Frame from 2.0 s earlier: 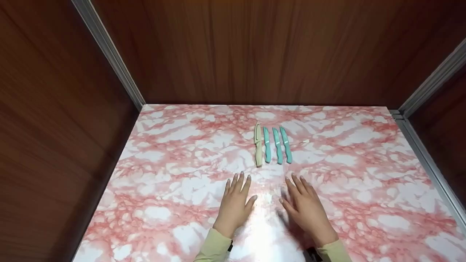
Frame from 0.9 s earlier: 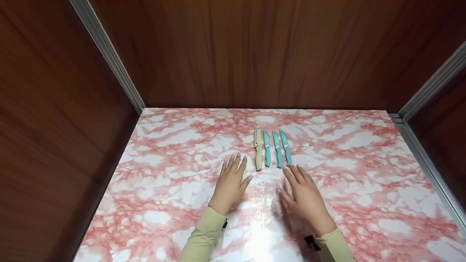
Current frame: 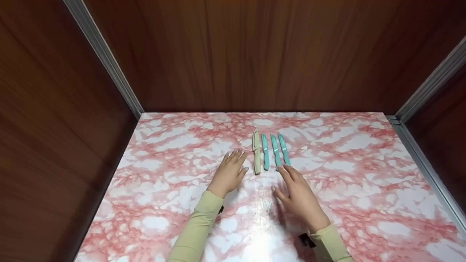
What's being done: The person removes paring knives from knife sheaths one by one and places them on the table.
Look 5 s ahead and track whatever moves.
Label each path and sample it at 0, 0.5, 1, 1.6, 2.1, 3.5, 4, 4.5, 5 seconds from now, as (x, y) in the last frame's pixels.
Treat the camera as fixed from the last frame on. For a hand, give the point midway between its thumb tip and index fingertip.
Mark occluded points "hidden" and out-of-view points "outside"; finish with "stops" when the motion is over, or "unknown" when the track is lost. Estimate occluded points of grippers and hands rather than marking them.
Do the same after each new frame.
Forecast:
left hand: (251, 158) (252, 155) (253, 152) (254, 151) stops
right hand: (279, 174) (274, 171) (269, 167) (264, 164) stops

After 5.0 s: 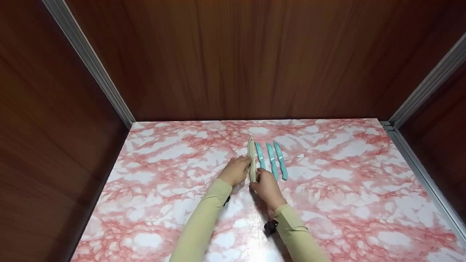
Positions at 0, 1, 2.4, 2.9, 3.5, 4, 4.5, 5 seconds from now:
cream-handled paring knife: (253, 166) (254, 166) (259, 166) (264, 171) (267, 173) (270, 179) (274, 182) (278, 190)
cream knife sheath: (251, 148) (251, 150) (246, 154) (247, 158) (246, 164) (248, 171) (251, 176) (258, 187)
left hand: (254, 160) (254, 161) (255, 166) (257, 172) (261, 177) (264, 183) (266, 186) (265, 189)
right hand: (257, 175) (258, 175) (267, 170) (273, 174) (280, 176) (287, 181) (292, 183) (296, 191)

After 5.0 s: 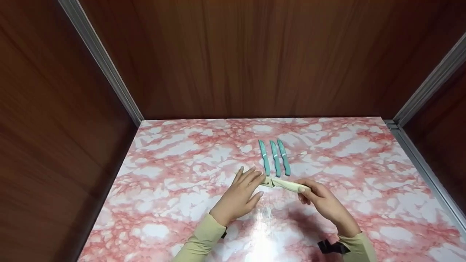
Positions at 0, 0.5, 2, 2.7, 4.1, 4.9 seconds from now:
cream-handled paring knife: (280, 183) (282, 191) (285, 201) stops
cream knife sheath: (261, 180) (262, 190) (264, 203) stops
left hand: (268, 182) (267, 189) (268, 201) stops
right hand: (298, 184) (301, 190) (304, 198) (298, 204) stops

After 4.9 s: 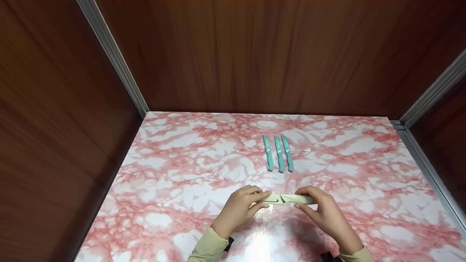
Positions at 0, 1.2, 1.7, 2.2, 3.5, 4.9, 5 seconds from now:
cream-handled paring knife: (288, 198) (290, 198) (291, 198) (292, 199) (295, 199) (298, 200) (298, 200)

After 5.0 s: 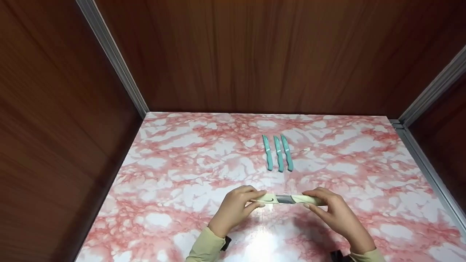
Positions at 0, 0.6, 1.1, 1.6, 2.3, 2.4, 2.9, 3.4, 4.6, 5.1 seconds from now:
cream-handled paring knife: (298, 199) (299, 198) (300, 199) (301, 200) (301, 200) (301, 200) (301, 201) (302, 201) (304, 202) (307, 202)
right hand: (306, 198) (307, 198) (308, 199) (309, 199) (310, 200) (310, 200) (310, 200) (310, 199) (312, 203) (314, 201)

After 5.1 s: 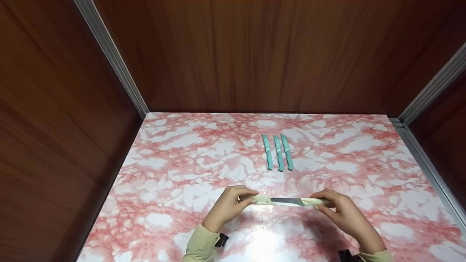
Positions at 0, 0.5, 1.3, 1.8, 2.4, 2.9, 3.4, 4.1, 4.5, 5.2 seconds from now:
cream-handled paring knife: (307, 202) (307, 202) (311, 200) (312, 199) (307, 201) (303, 202) (300, 201) (294, 203) (293, 205) (289, 202)
cream knife sheath: (258, 200) (256, 200) (254, 199) (253, 198) (251, 198) (250, 198) (248, 200) stops
left hand: (262, 196) (260, 196) (257, 196) (256, 194) (255, 195) (252, 196) (252, 197) (252, 197) (251, 193) (252, 193)
right hand: (314, 200) (315, 200) (318, 198) (319, 198) (312, 201) (308, 203) (304, 201) (296, 203) (294, 204) (290, 198)

